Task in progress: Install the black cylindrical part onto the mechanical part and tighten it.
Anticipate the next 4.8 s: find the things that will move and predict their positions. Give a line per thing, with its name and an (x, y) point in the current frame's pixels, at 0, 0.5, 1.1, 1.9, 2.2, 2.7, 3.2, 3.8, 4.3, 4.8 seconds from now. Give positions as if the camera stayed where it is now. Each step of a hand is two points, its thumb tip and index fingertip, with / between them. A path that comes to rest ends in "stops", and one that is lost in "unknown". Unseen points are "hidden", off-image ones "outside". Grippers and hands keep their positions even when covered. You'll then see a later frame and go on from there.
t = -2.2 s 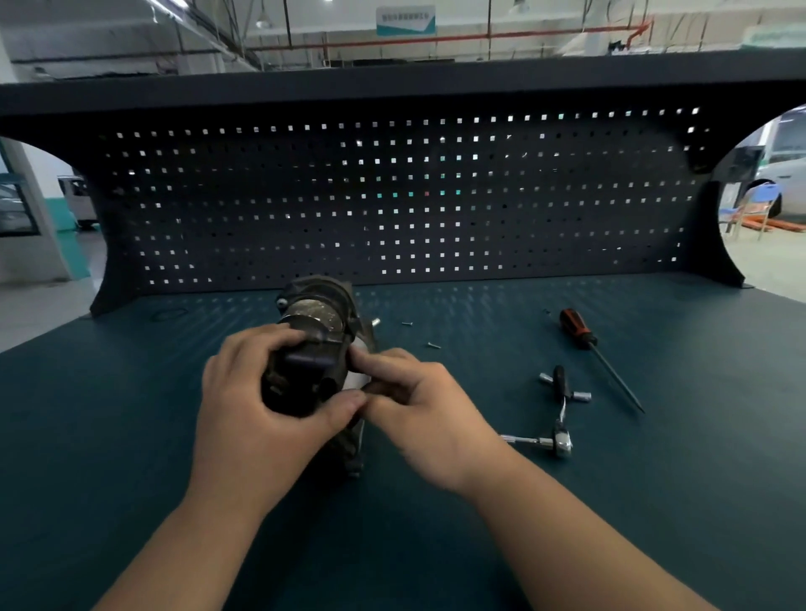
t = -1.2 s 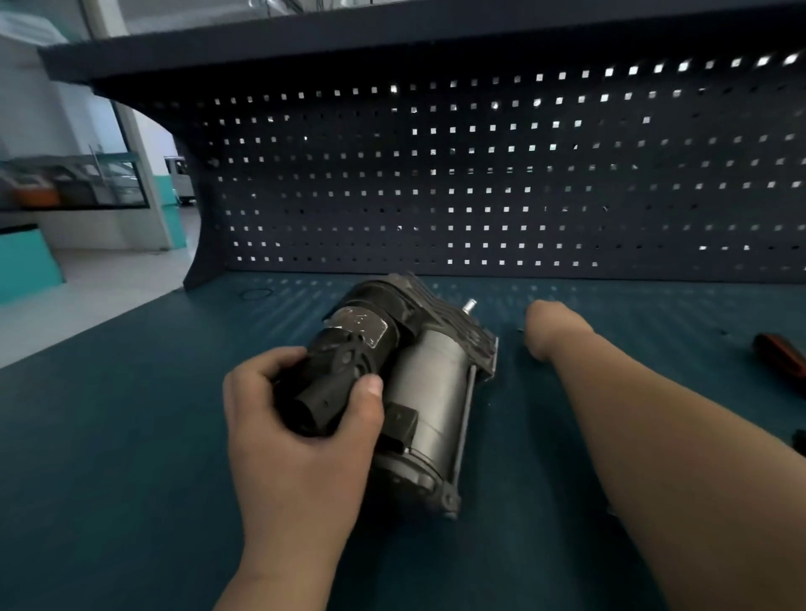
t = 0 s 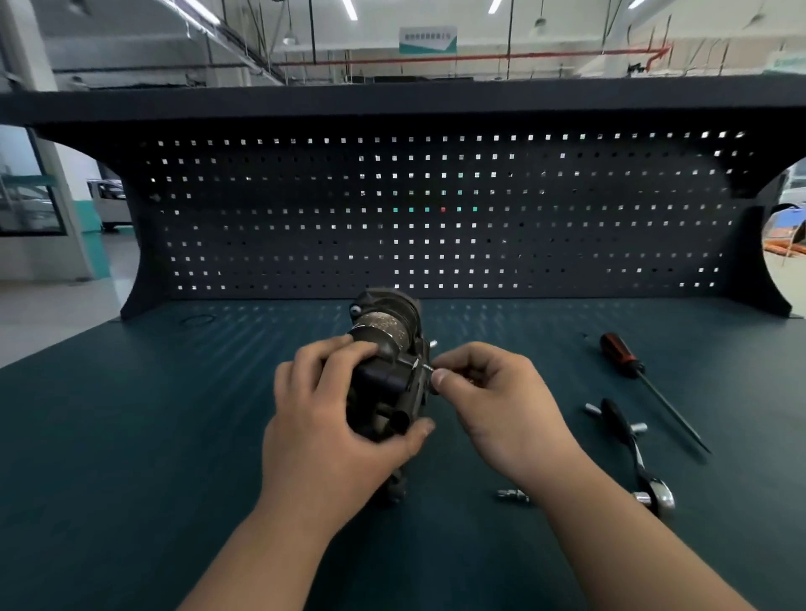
right hand: (428, 371)/(425, 377) (419, 362)/(413, 367) (434, 355)/(427, 357) (428, 357)/(415, 361) (435, 368)/(419, 354) (435, 370)/(425, 369) (436, 344)/(424, 393) (423, 362)/(424, 372) (424, 356)/(426, 370) (425, 357)/(429, 380)

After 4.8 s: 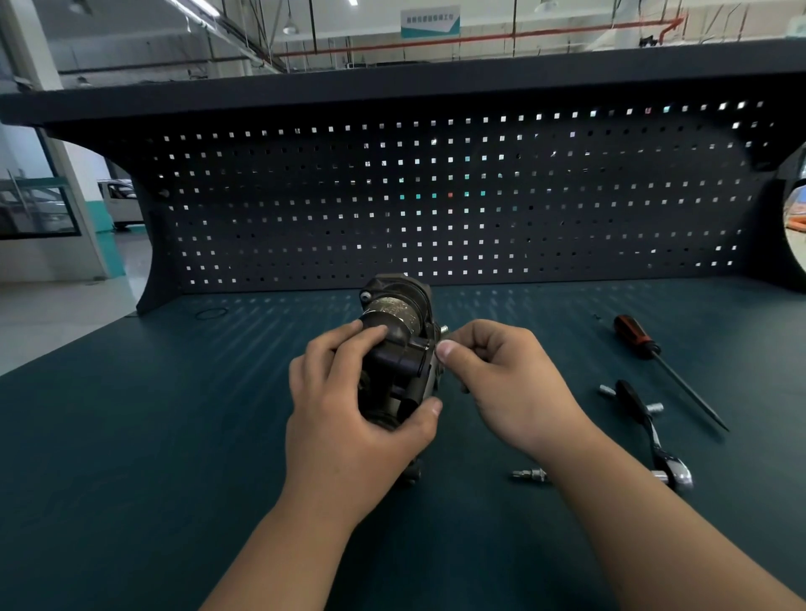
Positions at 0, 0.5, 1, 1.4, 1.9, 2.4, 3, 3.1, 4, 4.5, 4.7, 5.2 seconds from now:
left hand: (436, 406)/(393, 324) (433, 412)/(396, 323) (441, 413)/(394, 322) (433, 413)/(393, 324) (431, 439)/(398, 332) (431, 427)/(391, 327) (406, 418)/(383, 331) (408, 418)/(383, 332) (404, 411)/(383, 331) (410, 425)/(388, 336) (411, 425)/(395, 340) (412, 422)/(386, 335)
right hand: (436, 340)/(441, 362) (440, 327)/(439, 380) (442, 334)/(445, 385) (437, 330)/(435, 376) (507, 459)/(479, 452) (445, 435)/(441, 421) (435, 408)/(434, 391) (430, 411)/(428, 401) (425, 411)/(417, 404) (428, 399)/(417, 421) (425, 392)/(427, 440) (422, 395)/(424, 426)

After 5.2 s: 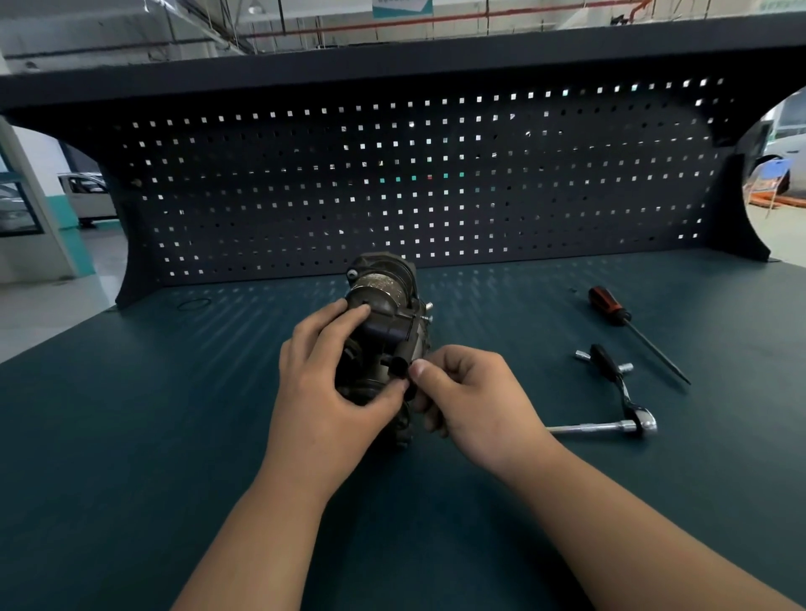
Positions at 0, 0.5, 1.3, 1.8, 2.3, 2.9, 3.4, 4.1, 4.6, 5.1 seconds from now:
black and silver mechanical assembly: (384, 331) (385, 330) (384, 334) (374, 347) stops
ratchet wrench with extension bar: (626, 399) (626, 399) (626, 399) (619, 368) (736, 320) (737, 327) (731, 324) (713, 323) (692, 316) (664, 314)
silver socket bit: (625, 368) (625, 368) (625, 368) (625, 368) (625, 368) (627, 365) (619, 350) (607, 359) hidden hidden
left hand: (404, 386)/(375, 306) (431, 383)/(381, 304) (417, 382)/(374, 305) (564, 422)/(532, 411) (629, 455)/(598, 490) (633, 359)/(613, 356) (608, 347)/(609, 346) (610, 355)/(607, 352) (602, 385)/(588, 385) (555, 396)/(550, 418)
right hand: (411, 362)/(415, 390) (409, 366)/(410, 395) (410, 352)/(423, 399) (607, 391)/(620, 385) (700, 326)/(684, 331) (711, 334)/(713, 321) (710, 329)/(710, 317) (694, 330)/(689, 310) (667, 322)/(657, 303) (623, 326)/(627, 304)

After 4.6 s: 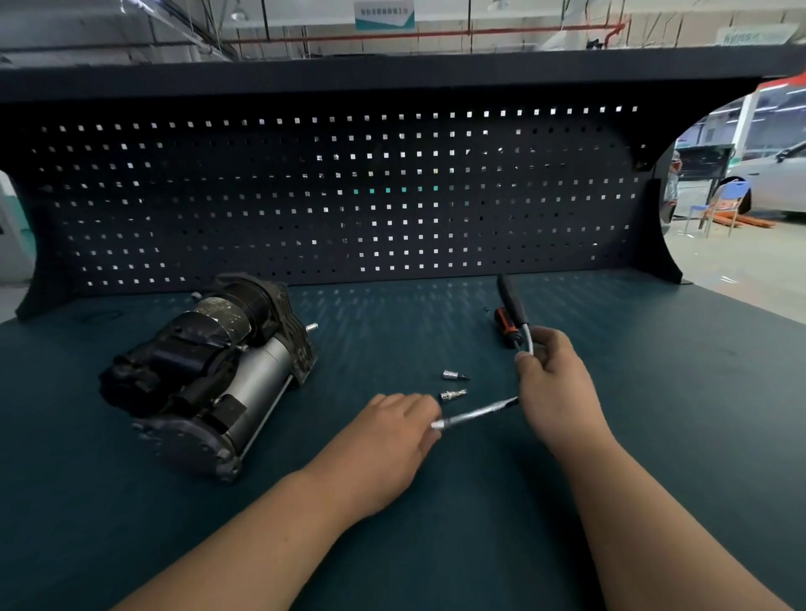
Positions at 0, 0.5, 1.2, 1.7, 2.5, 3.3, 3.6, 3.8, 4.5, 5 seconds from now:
ratchet wrench with extension bar: (528, 346) (466, 349) (444, 370) (452, 381) (437, 348) (455, 341) (445, 350) (444, 352) (433, 360) (421, 369)
silver socket bit: hidden hidden hidden hidden (348, 444) (337, 438) (336, 441) (338, 443) (320, 403) (308, 375)
left hand: (441, 416)/(434, 415) (367, 431)/(358, 455) (353, 435)/(339, 456) (361, 444)/(346, 476) (345, 424)/(355, 464) (333, 413)/(355, 454) (334, 421)/(359, 447) (339, 418)/(361, 454) (340, 412)/(337, 469) (302, 360)/(316, 368)
right hand: (523, 350)/(518, 330) (464, 356)/(461, 334) (450, 370)/(447, 354) (460, 384)/(453, 372) (443, 347)/(440, 323) (462, 343)/(462, 319) (452, 351)/(451, 327) (453, 355)/(453, 332) (445, 359)/(444, 333) (414, 375)/(407, 374)

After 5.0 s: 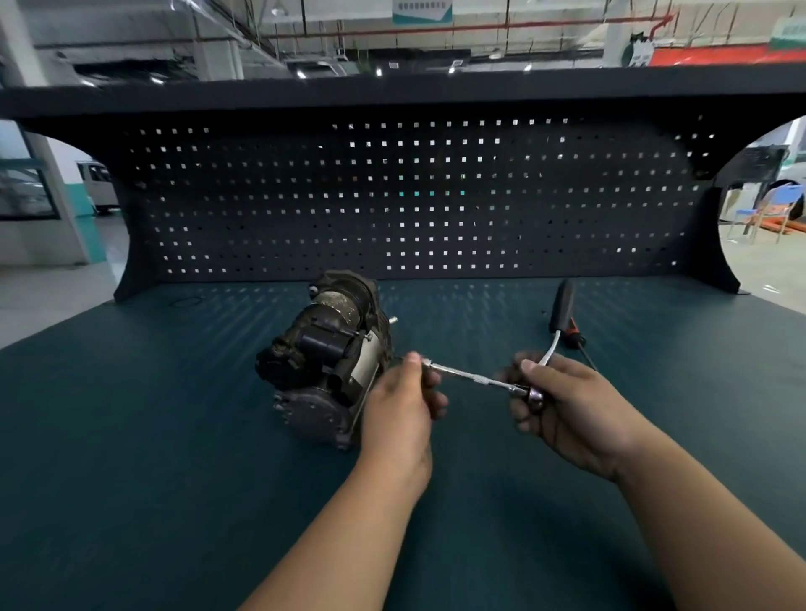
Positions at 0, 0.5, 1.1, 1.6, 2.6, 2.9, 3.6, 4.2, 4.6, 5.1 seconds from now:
ratchet wrench with extension bar: (544, 362) (516, 363) (518, 359) (519, 383) (507, 360) (514, 384) (502, 367) (493, 386) (503, 381) (493, 385)
silver socket bit: (424, 363) (398, 349) (396, 345) (394, 342) (386, 344) stops
left hand: (413, 350)/(428, 357) (384, 346)/(413, 341) (381, 345)/(410, 336) (380, 344)/(411, 334) (460, 364)/(470, 372) (451, 362)/(463, 358) (421, 355)/(439, 357) (416, 355)/(430, 347) stops
right hand: (513, 368)/(507, 366) (487, 370)/(481, 363) (491, 360)/(484, 353) (494, 385)/(481, 355) (485, 378)/(482, 363) (483, 394)/(482, 353) (481, 381)/(473, 376) (483, 363)/(472, 387) (477, 393)/(470, 374) (488, 359)/(472, 394)

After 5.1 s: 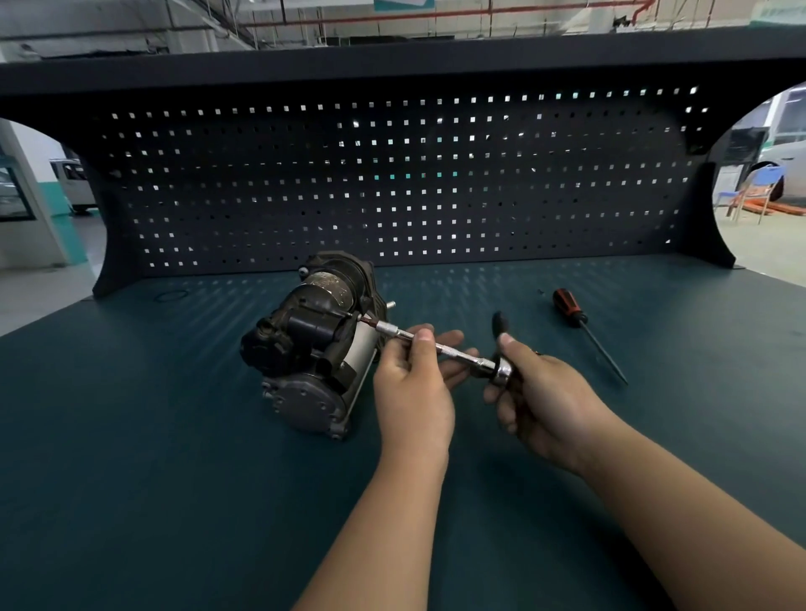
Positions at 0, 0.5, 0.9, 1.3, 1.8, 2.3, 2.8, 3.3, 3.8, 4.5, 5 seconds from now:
ratchet wrench with extension bar: (501, 363) (510, 372) (512, 347) (511, 346) (514, 343) (512, 356) (512, 346) (510, 351) (497, 372) (493, 406) (502, 354)
left hand: (420, 328)/(435, 329) (416, 329)/(434, 331) (414, 328)/(434, 338) (413, 328)/(434, 340) (414, 327)/(433, 347) (409, 325)/(434, 345) (406, 328)/(428, 340) stops
right hand: (494, 337)/(479, 373) (479, 389)/(470, 352) (494, 345)/(479, 373) (484, 362)/(474, 357) (488, 350)/(472, 364) (477, 376)/(464, 352) (486, 358)/(472, 367) (474, 364)/(468, 374) (485, 347)/(463, 388) (457, 396)/(455, 361) (475, 335)/(464, 378)

